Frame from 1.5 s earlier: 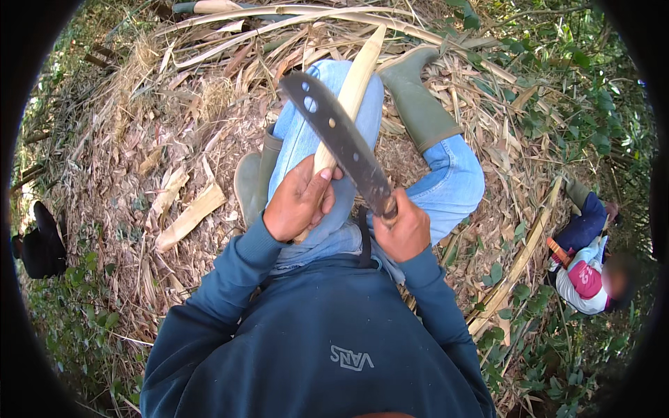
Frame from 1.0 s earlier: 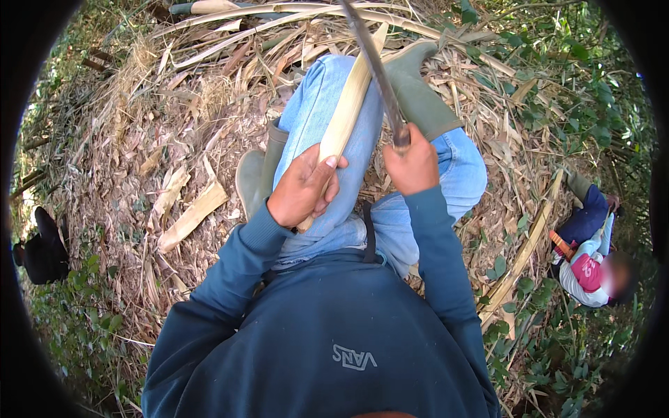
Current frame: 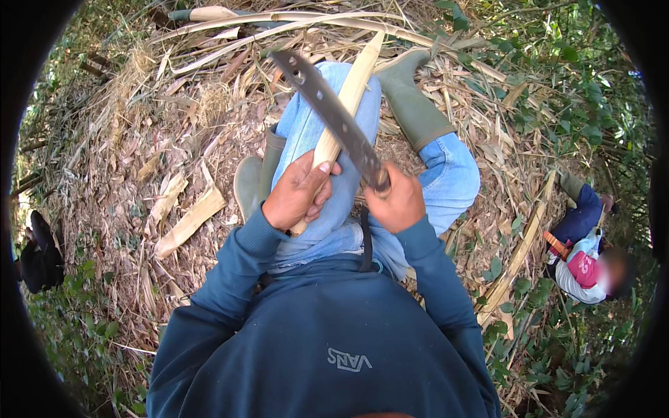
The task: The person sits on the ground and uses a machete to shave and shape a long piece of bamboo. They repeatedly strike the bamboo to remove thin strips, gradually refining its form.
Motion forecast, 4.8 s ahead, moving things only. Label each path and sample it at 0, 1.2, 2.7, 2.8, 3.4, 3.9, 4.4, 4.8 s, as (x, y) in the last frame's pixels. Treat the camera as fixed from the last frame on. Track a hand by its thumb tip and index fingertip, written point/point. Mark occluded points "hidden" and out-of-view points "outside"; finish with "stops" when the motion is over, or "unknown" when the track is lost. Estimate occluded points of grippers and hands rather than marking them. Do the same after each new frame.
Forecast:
machete with holes in the blade: (341, 123) (325, 187) (326, 151) (335, 115) (326, 155) (335, 123) (367, 88) (326, 153)
pointed bamboo slat: (333, 136) (321, 121) (335, 122) (330, 138) (334, 126) (329, 144) (333, 138) (343, 133)
left hand: (329, 161)/(337, 171) (297, 161)/(313, 168) (320, 159)/(328, 169) (324, 162)/(333, 171) (320, 168)/(332, 169) (324, 170)/(336, 170) (330, 169)/(341, 170) (336, 181)/(335, 168)
right hand: (368, 186)/(377, 179) (352, 223)/(366, 206) (370, 187)/(377, 177) (365, 170)/(375, 163) (366, 192)/(375, 181) (378, 172)/(385, 163) (390, 151)/(399, 144) (372, 190)/(382, 180)

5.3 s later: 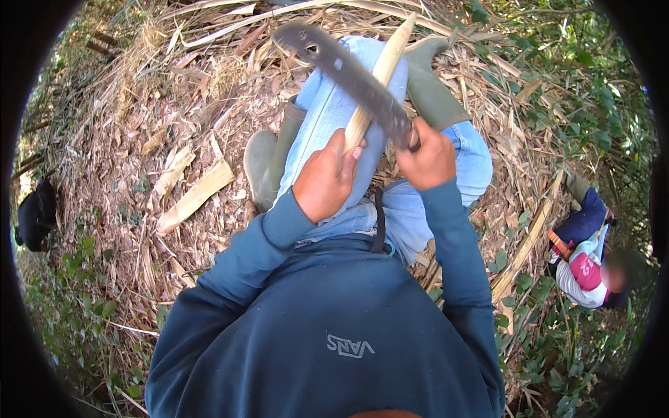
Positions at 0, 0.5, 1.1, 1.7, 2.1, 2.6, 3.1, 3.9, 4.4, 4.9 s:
machete with holes in the blade: (363, 89) (400, 68) (394, 73) (355, 128) (344, 147) (388, 88) (358, 98) (391, 66) (385, 61) (378, 55)
pointed bamboo slat: (360, 121) (364, 115) (371, 119) (371, 110) (363, 121) (361, 125) (355, 125) (358, 118) (359, 113) (360, 111)
left hand: (355, 152)/(352, 146) (357, 153)/(358, 142) (356, 169)/(347, 153) (350, 159)/(346, 148) (347, 171)/(340, 174) (345, 172)/(343, 176) (347, 168)/(341, 176) (344, 168)/(339, 173) stops
right hand: (401, 139)/(412, 136) (416, 124)/(425, 124) (408, 129)/(418, 130) (395, 174)/(405, 168) (386, 186)/(395, 177) (396, 149)/(404, 145) (383, 153)/(394, 149) (398, 110)/(407, 111) (397, 117)/(406, 116) (393, 106)/(400, 104)

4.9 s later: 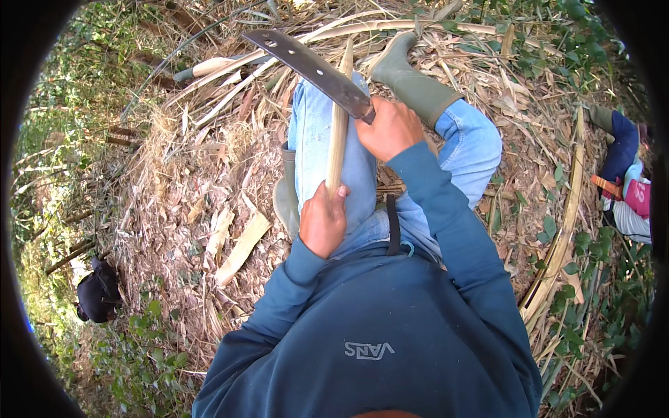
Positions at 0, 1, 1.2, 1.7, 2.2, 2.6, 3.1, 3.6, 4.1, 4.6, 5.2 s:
machete with holes in the blade: (332, 83) (327, 140) (330, 144) (352, 82) (347, 80) (342, 122) (343, 93) (341, 130) (351, 83) (372, 48) (351, 87)
pointed bamboo slat: (338, 136) (334, 156) (330, 155) (333, 146) (331, 139) (329, 147) (329, 144) (325, 155) (329, 142) stops
left hand: (342, 188)/(340, 192) (320, 179)/(340, 199) (317, 180)/(337, 201) (320, 177)/(338, 201) (316, 175)/(335, 198) (313, 178)/(333, 202) (311, 179)/(331, 205) (306, 182)/(326, 208) (308, 181)/(326, 208) (309, 177)/(326, 203) (314, 182)/(333, 206)
right hand: (363, 119)/(372, 115) (368, 175)/(377, 164) (375, 172)/(383, 162) (384, 121)/(389, 115) (377, 119)/(385, 113) (384, 154)/(389, 144) (388, 127)/(393, 122) (394, 133)/(395, 121) (406, 106)/(405, 96) (406, 88)/(408, 83) (402, 114)/(399, 101)

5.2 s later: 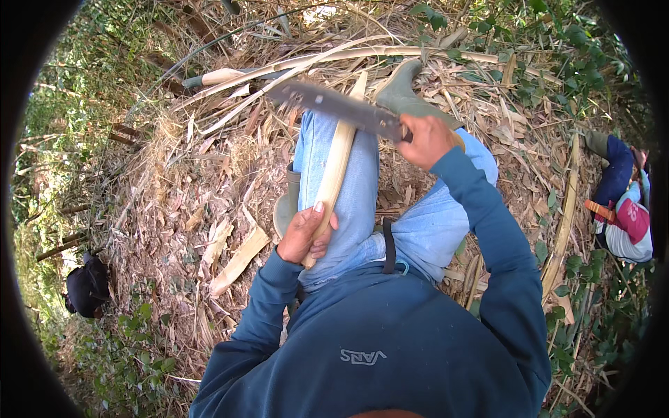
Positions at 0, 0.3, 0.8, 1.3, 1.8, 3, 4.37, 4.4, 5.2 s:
machete with holes in the blade: (358, 113) (379, 82) (369, 99) (361, 131) (377, 91) (340, 181) (355, 140) (356, 133) (381, 99)
left hand: (317, 202)/(334, 226) (321, 200)/(337, 224) (332, 211)/(334, 228) (337, 214)/(336, 223) (341, 214)/(339, 222) (333, 210)/(323, 206) (335, 206)/(323, 199) (336, 204)/(324, 197) (334, 215)/(323, 211)
right hand: (403, 141)/(401, 129) (409, 119)/(413, 114) (407, 133)/(412, 127) (404, 148)/(409, 141) (414, 121)/(421, 119) (389, 207)/(392, 194) (396, 172)/(401, 160) (397, 163)/(403, 152) (414, 145)/(419, 137)

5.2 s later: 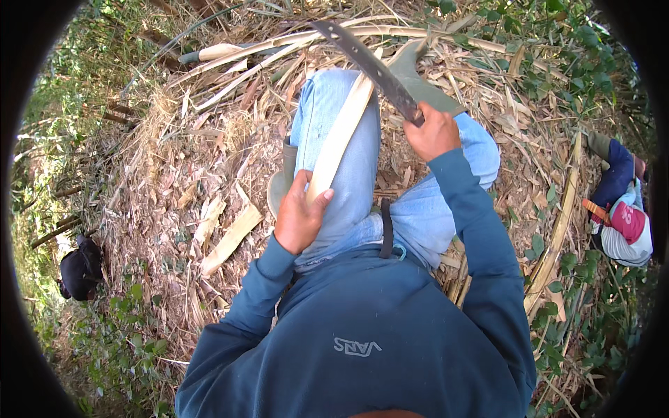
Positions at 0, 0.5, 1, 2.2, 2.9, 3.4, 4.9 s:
machete with holes in the blade: (383, 76) (343, 121) (343, 164) (364, 93) (348, 119) (353, 112) (348, 156)
right hand: (415, 125)/(421, 117) (389, 160)/(391, 144) (403, 173)/(397, 159) (408, 135)/(411, 125) (394, 155)/(397, 142) (403, 152)/(405, 142) (403, 162)/(403, 148)

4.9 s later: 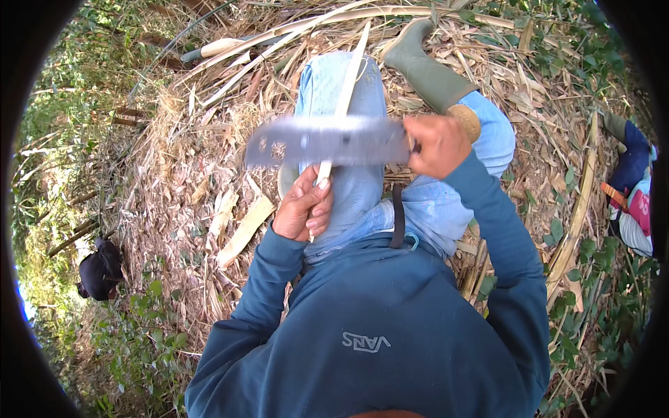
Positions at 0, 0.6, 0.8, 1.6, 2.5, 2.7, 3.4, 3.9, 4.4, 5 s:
machete with holes in the blade: (353, 141) (355, 159) (339, 176) (344, 102) (327, 139) (352, 71) (341, 123) (333, 166) (338, 157) (362, 57)
pointed bamboo slat: (336, 131) (341, 127) (339, 134) (333, 130) (334, 113) (334, 122) (338, 125) stops
left hand: (323, 184)/(330, 179) (335, 184)/(336, 175) (327, 191)/(325, 174) (326, 187)/(317, 156) (324, 184)/(314, 157) (325, 186)/(317, 154) (324, 190)/(318, 155) (326, 185)/(331, 169) (327, 185)/(319, 164) (329, 183)/(319, 160)
right hand: (412, 145)/(410, 130) (413, 175)/(416, 160) (396, 190)/(398, 173) (397, 147)/(398, 133) (385, 153)/(387, 139) (402, 106)/(403, 92) (397, 139)/(400, 128) (389, 168)/(393, 154) (397, 161)/(394, 146) (399, 98)/(404, 92)

